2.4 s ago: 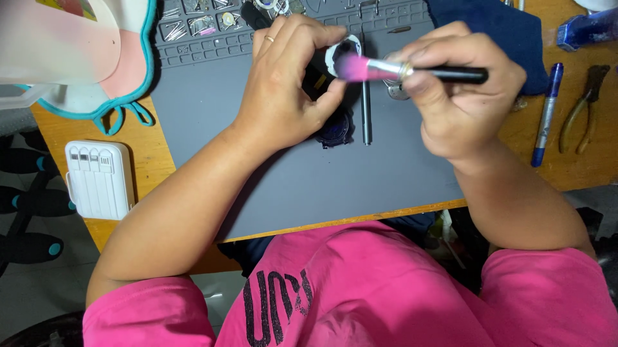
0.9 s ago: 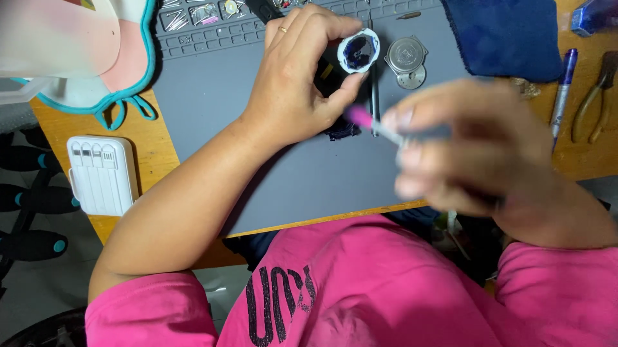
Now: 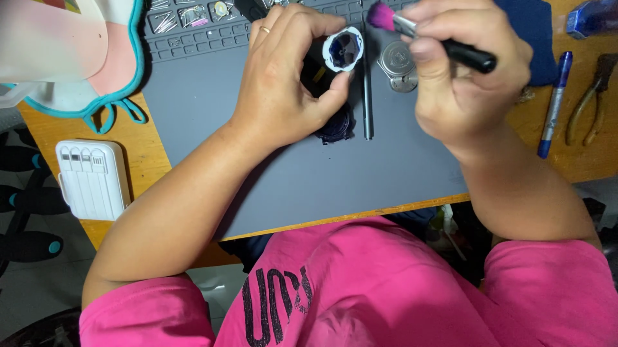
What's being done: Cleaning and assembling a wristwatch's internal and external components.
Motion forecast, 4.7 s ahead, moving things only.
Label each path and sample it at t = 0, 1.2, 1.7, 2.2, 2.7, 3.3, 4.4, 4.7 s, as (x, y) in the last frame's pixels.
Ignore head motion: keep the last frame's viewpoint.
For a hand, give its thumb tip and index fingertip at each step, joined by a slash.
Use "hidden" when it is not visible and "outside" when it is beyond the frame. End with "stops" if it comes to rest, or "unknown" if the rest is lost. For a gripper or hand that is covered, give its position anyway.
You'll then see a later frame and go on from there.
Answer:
pink-bristled brush with black handle: (430, 37) (395, 82) (441, 27) (398, 59) (392, 63) (393, 65) (415, 63) (415, 72)
left hand: (342, 71)/(340, 32) (346, 71)/(345, 32) (347, 66)/(342, 26) (343, 68)/(342, 28) (353, 71)/(348, 40) (351, 77)/(342, 45) (336, 78)/(328, 47) (337, 79)/(328, 48)
right hand: (414, 50)/(418, 40) (394, 93)/(394, 73) (423, 24)/(431, 20) (382, 59)/(386, 50) (369, 61)/(367, 55) (365, 60)/(367, 56) (399, 66)/(406, 53) (396, 61)/(404, 57)

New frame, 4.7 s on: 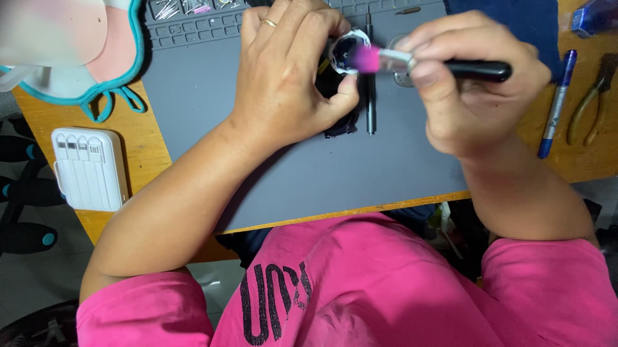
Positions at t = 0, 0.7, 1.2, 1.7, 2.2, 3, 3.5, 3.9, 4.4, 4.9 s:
pink-bristled brush with black handle: (430, 66) (404, 62) (405, 62) (421, 73) (464, 35) (432, 56) (444, 67) (463, 56) (441, 75) (411, 55)
round white watch movement: (350, 51) (347, 51) (340, 14) (348, 21) (337, 21) (341, 26) (354, 41) (357, 46) (359, 46) (354, 49)
left hand: (346, 72)/(338, 38) (346, 67)/(336, 38) (317, 26)/(360, 17) (327, 39)/(360, 25) (308, 29)/(362, 31) (314, 31)/(363, 41) (345, 67)/(359, 35) (364, 74)/(352, 28) (352, 67)/(347, 30) (353, 63)/(346, 36)
right hand: (411, 54)/(419, 49) (388, 62)/(396, 55) (401, 86)/(409, 64) (421, 77)/(429, 53) (444, 53)/(451, 32) (414, 55)/(421, 47) (450, 62)/(454, 47) (457, 57)/(465, 47) (428, 64)/(434, 58) (392, 59)/(403, 46)

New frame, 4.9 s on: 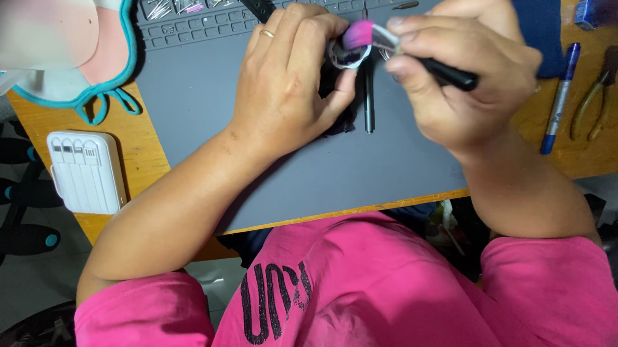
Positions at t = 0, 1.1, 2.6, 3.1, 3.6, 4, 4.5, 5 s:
pink-bristled brush with black handle: (408, 54) (464, 25) (478, 43) (462, 48) (447, 53) (436, 56) stops
round white watch movement: (350, 48) (356, 43) (351, 38) (354, 107) (350, 116) (339, 110) (332, 111) (334, 112)
left hand: (349, 63)/(341, 35) (354, 63)/(344, 24) (354, 81)/(349, 11) (334, 138)/(367, 90) (328, 137)/(359, 84) (309, 147)/(286, 96) (324, 132)/(310, 84) (326, 132)/(312, 84)
right hand: (387, 58)/(399, 45) (454, 15)/(458, 10) outside/(506, 40) (358, 140)/(397, 72) (348, 124)/(367, 102) (338, 123)/(338, 100) (330, 121)/(332, 108) (341, 122)/(336, 113)

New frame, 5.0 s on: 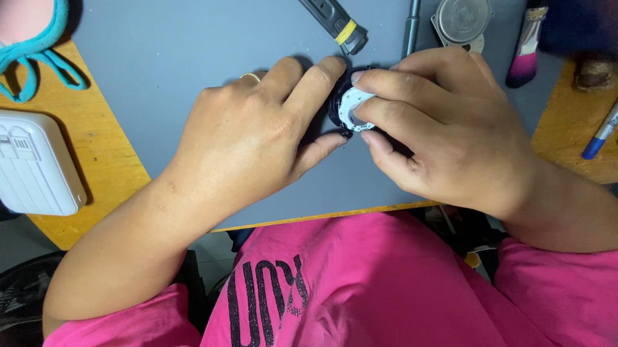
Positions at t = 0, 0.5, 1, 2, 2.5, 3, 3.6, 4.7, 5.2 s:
round white watch movement: (360, 108) (358, 105) (356, 107) (355, 114) stops
left hand: (346, 134)/(331, 65) (348, 136)/(334, 67) (359, 137)/(300, 102) (348, 138)/(330, 71) (351, 138)/(329, 78) (353, 137)/(330, 75) (351, 138)/(329, 78) (349, 137)/(329, 76) (352, 134)/(324, 77)
right hand: (367, 121)/(364, 113) (363, 118)/(362, 110) (379, 112)/(374, 116) (355, 130)/(365, 110) (352, 131)/(370, 112) (352, 122)/(368, 117) (355, 123)/(361, 113) (359, 116)/(360, 111) (346, 129)/(355, 101)

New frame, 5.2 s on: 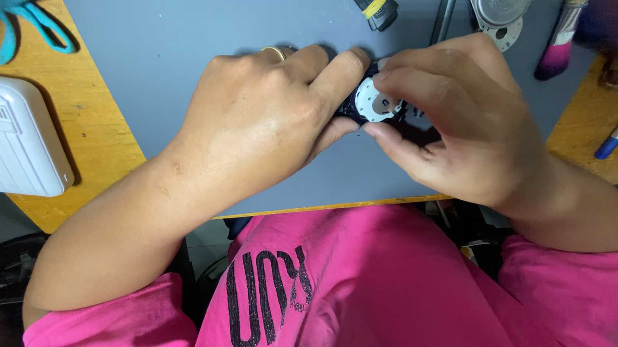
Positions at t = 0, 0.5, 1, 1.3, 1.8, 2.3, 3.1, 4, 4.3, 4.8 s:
left hand: (372, 123)/(348, 57) (351, 120)/(339, 72) (360, 119)/(332, 80) (360, 120)/(332, 81) (360, 118)/(334, 78) (363, 119)/(332, 79) (368, 114)/(336, 76) (373, 107)/(374, 76) stops
right hand: (366, 116)/(382, 85) (368, 119)/(385, 102) (369, 122)/(385, 102) (368, 122)/(386, 103) (369, 121)/(384, 101) (368, 123)/(386, 102) (389, 109)/(389, 102) (390, 107)/(384, 97) (390, 104)/(389, 89) (383, 112)/(395, 77)

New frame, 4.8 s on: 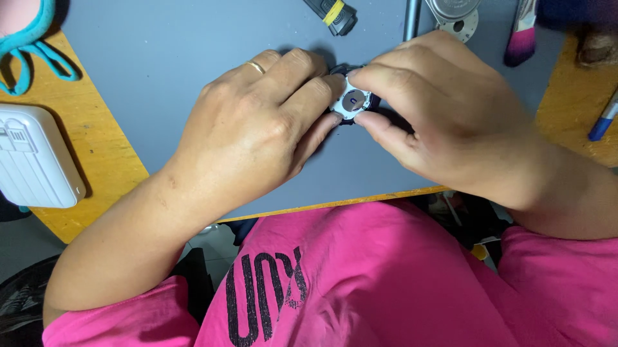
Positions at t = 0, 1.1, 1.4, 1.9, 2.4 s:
left hand: (342, 106)/(338, 81) (336, 117)/(334, 81) (333, 121)/(331, 83) (330, 119)/(330, 85) (337, 117)/(333, 90)
right hand: (357, 110)/(359, 76) (355, 114)/(368, 81) (355, 118)/(366, 83) (356, 120)/(365, 85) (352, 120)/(356, 96)

